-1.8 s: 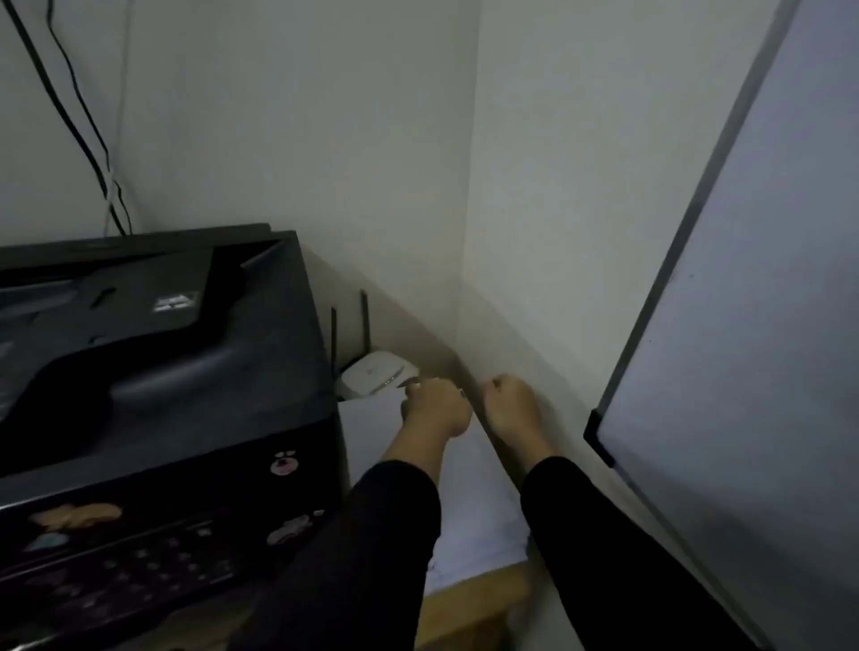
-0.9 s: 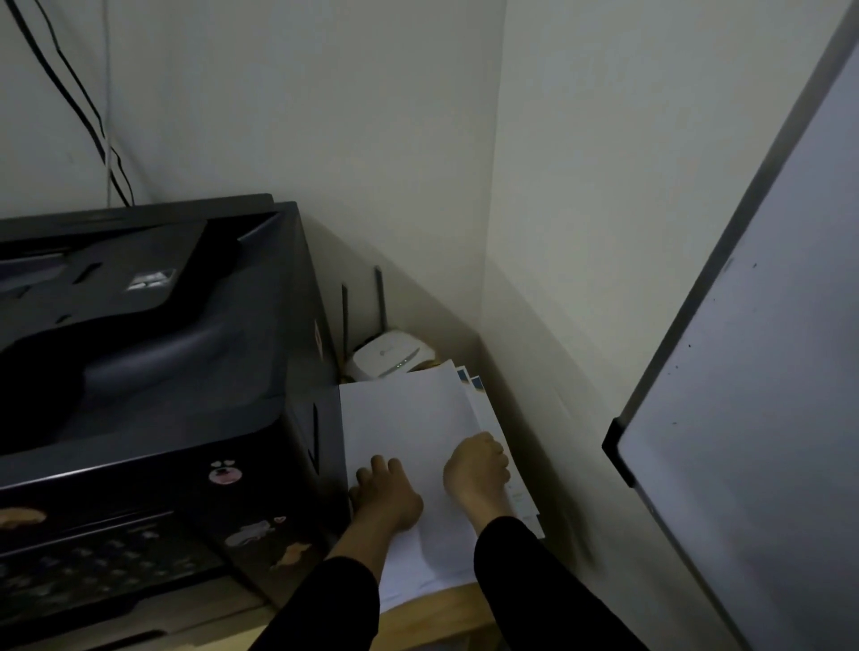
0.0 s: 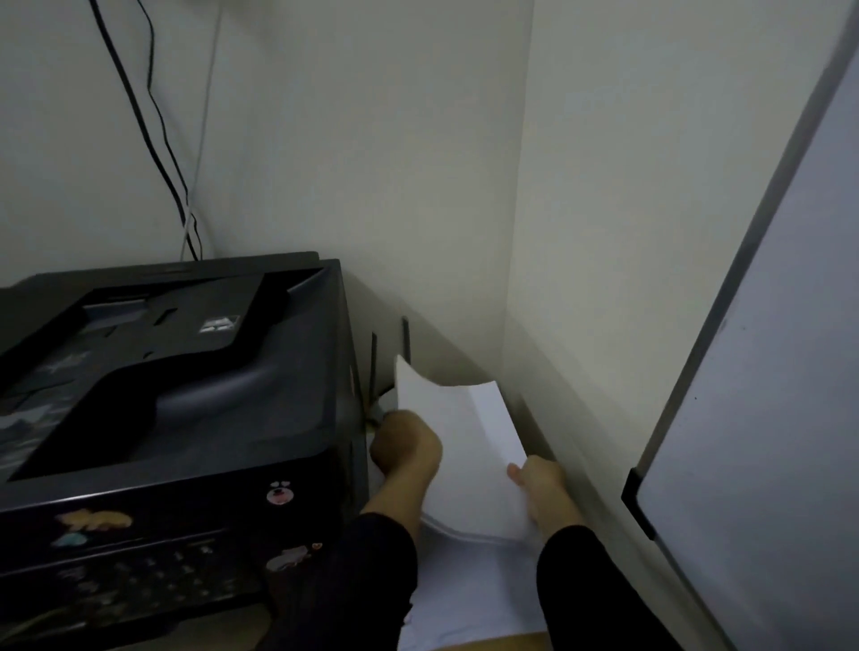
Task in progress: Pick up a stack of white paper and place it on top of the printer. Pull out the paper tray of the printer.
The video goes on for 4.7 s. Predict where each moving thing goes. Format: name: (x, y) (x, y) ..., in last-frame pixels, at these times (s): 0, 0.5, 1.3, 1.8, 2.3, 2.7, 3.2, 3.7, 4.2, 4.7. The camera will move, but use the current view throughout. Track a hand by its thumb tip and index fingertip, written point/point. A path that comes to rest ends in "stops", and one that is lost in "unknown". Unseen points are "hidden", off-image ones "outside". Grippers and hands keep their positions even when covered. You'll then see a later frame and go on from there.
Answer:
stack of white paper: (463, 454) (383, 325) outside outside outside outside outside outside outside outside
left hand: (405, 436)/(395, 431) (321, 246)/(321, 248) outside outside outside outside outside outside outside outside
right hand: (521, 451)/(525, 465) (428, 326)/(435, 324) (47, 243)/(45, 234) outside/(25, 209) (12, 234)/(41, 217) (19, 239)/(41, 226) (8, 304)/outside (11, 331)/(39, 313) outside (122, 642)/(132, 625)

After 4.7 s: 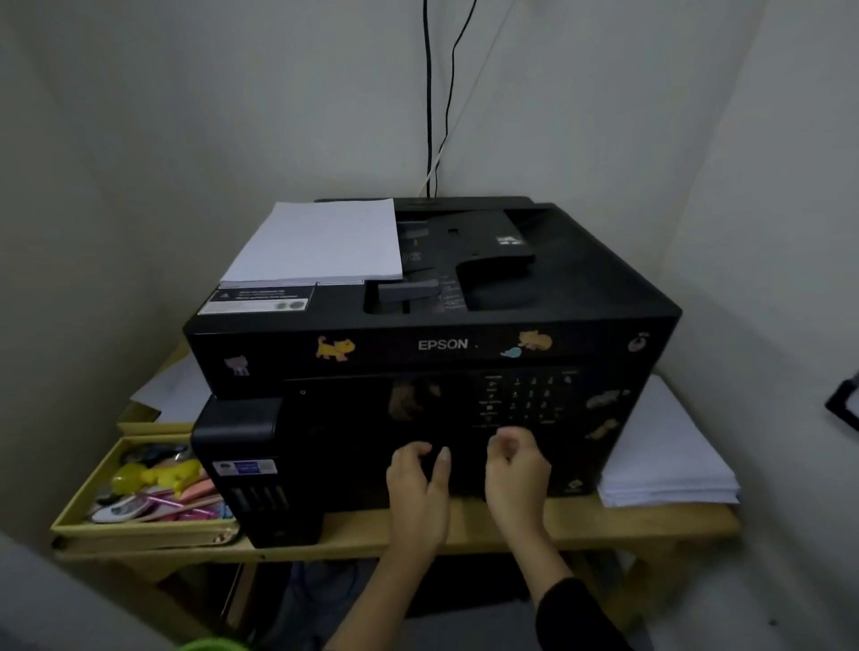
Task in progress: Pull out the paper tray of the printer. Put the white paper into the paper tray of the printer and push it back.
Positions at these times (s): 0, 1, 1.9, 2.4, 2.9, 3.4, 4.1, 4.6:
black printer paper tray: (450, 459) (443, 477) (442, 488) (442, 489) (442, 513) (449, 533) (435, 531) (435, 531)
left hand: (444, 446)/(435, 443) (396, 444)/(422, 464) (424, 479)/(362, 461) (427, 522)/(373, 504) (432, 620)/(372, 597) outside (437, 487)/(384, 459) (332, 250)/(307, 240)
right hand: (495, 436)/(492, 430) (482, 438)/(459, 461) (459, 474)/(498, 459) (460, 516)/(491, 512) (475, 613)/(510, 593) outside (486, 481)/(502, 462) (407, 250)/(410, 240)

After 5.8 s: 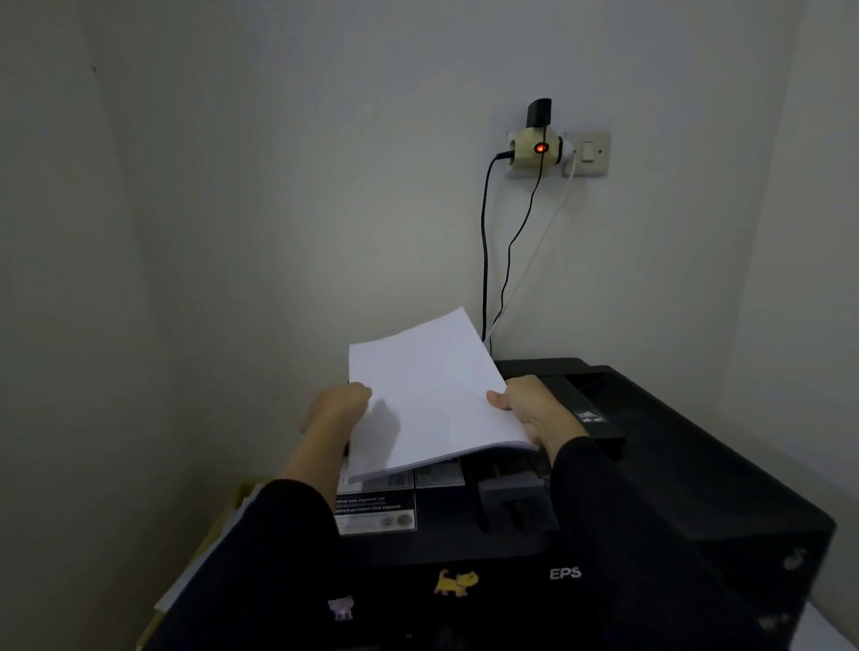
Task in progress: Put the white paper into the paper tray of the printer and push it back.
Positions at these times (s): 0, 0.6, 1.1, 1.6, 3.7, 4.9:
stack of white paper: (427, 396) (415, 321) (418, 334) (451, 328) outside outside
left hand: (365, 397)/(349, 404) (362, 348)/(345, 343) (362, 378)/(356, 377) (376, 356)/(371, 356) outside outside
right hand: (488, 397)/(493, 400) (479, 361)/(477, 331) (475, 382)/(488, 359) (508, 377)/(503, 361) outside outside

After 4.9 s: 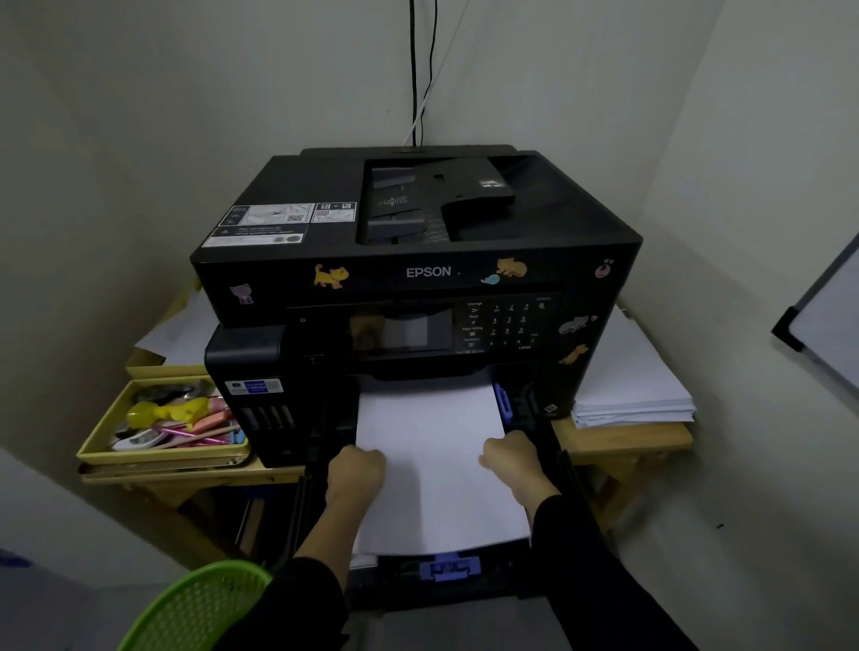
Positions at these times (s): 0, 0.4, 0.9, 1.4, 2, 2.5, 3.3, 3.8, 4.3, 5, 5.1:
stack of white paper: (432, 460) (433, 467) (433, 463) (433, 465) (434, 467) (433, 465) (430, 403) (430, 402) (428, 387) hidden hidden
black printer paper tray: (435, 490) (435, 490) (435, 490) (435, 490) (435, 490) (436, 482) (432, 426) (431, 426) (427, 404) (430, 390) (430, 389)
left hand: (373, 458)/(371, 474) (368, 462)/(342, 457) (408, 570)/(374, 447) (415, 551)/(367, 445) (451, 625)/(418, 476) (409, 574)/(427, 487) (406, 449)/(365, 392) (388, 380)/(380, 433) (373, 338)/(373, 400) (378, 339)/(387, 369) (379, 337)/(381, 376)
right hand: (490, 457)/(498, 457) (493, 448)/(496, 454) (489, 561)/(486, 435) (465, 517)/(492, 434) (460, 604)/(456, 475) (483, 557)/(461, 480) (474, 441)/(488, 382) (479, 381)/(516, 446) (488, 330)/(489, 386) (484, 331)/(493, 369) (483, 332)/(492, 372)

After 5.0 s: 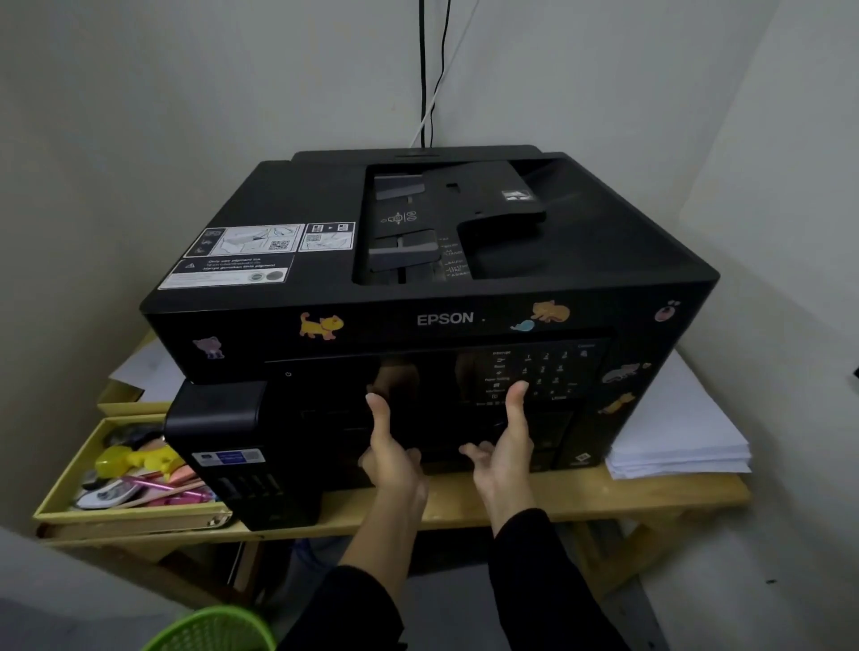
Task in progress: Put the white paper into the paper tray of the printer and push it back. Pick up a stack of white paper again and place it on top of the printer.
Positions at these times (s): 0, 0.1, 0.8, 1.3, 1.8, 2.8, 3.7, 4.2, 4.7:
stack of white paper: (675, 413) (675, 413) (675, 413) (675, 413) (666, 378) (667, 380) (756, 254) (619, 130) (339, 38)
left hand: (381, 393)/(392, 415) (382, 392)/(385, 423) (560, 430)/(549, 448) (685, 392)/(652, 389) (644, 417)/(614, 397) (649, 417)/(616, 395) (694, 222)/(671, 208) (526, 112)/(520, 126) (281, 89)/(245, 78)
right hand: (510, 382)/(516, 414) (509, 383)/(515, 417) (630, 426)/(639, 445) (727, 390)/(739, 397) (685, 383)/(698, 387) (700, 385)/(689, 395) (710, 335)/(700, 327) (652, 164)/(650, 173) (427, 134)/(417, 130)

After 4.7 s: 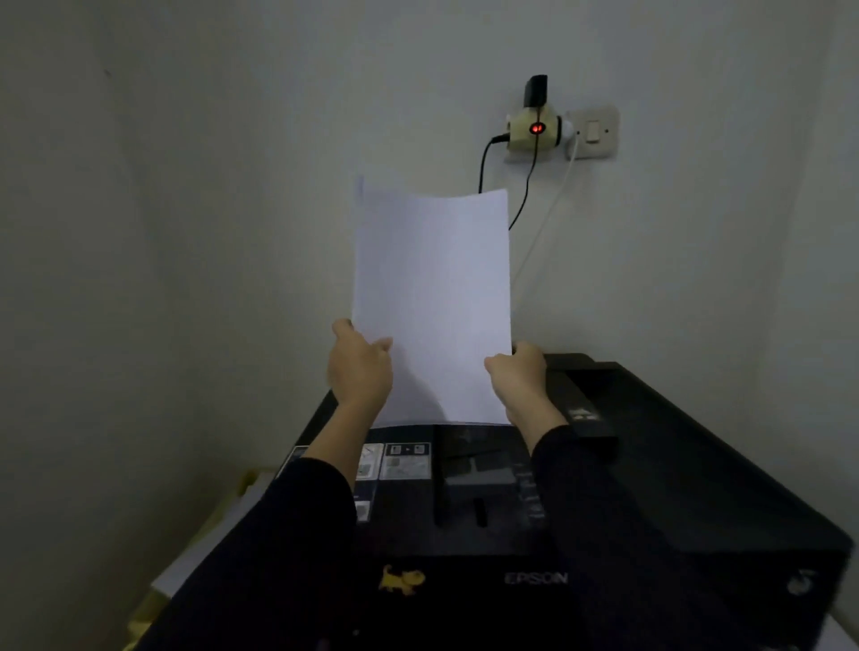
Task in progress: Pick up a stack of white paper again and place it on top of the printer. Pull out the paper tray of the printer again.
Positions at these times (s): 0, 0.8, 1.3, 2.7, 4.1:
stack of white paper: (434, 309) (404, 307) (400, 308) (398, 429) (381, 427)
left hand: (381, 337)/(353, 328) (350, 317)/(337, 321) (347, 344)/(328, 350) (363, 407)/(331, 380) outside
right hand: (498, 367)/(489, 362) (456, 326)/(467, 324) (449, 340)/(464, 327) (446, 408)/(460, 390) outside

